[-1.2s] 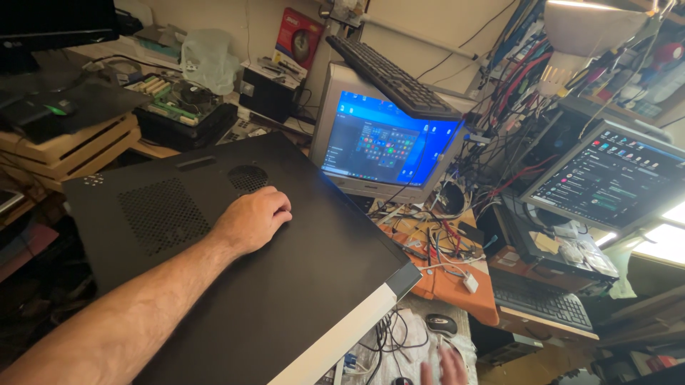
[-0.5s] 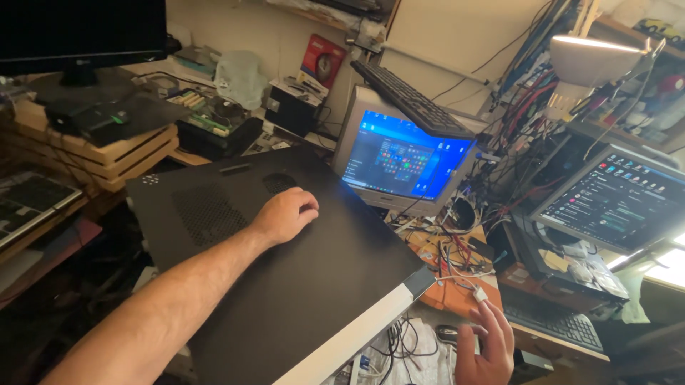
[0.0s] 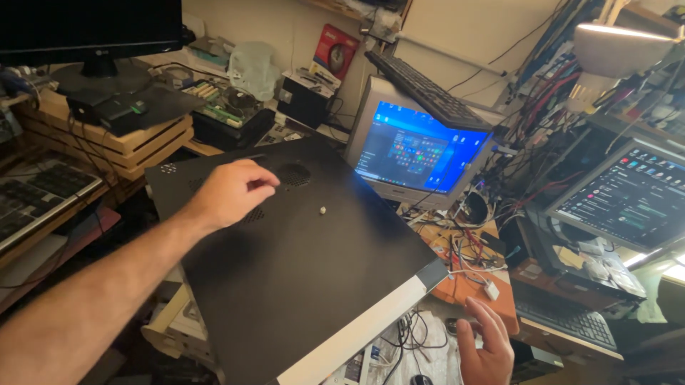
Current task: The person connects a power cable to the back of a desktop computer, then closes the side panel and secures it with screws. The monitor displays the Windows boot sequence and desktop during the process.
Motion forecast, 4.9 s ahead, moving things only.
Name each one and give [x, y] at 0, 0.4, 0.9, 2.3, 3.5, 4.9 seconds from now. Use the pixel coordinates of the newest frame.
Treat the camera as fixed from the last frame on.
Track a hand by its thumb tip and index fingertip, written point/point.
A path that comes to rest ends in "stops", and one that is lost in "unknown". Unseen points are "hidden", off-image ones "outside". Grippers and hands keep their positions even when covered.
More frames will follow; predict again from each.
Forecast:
small silver thumbscrew: hidden hidden [165, 135] [167, 164] [165, 165] hidden
left hand: [272, 190]/[278, 185] [190, 148]/[205, 144] [164, 137]/[170, 132] [165, 165]/[169, 164] [164, 164]/[169, 162] [155, 173]/[155, 172]
right hand: [461, 320]/[469, 301] [440, 278]/[448, 260] [348, 232]/[352, 210] [251, 193]/[255, 180] [210, 180]/[218, 159] [151, 167]/[158, 166]

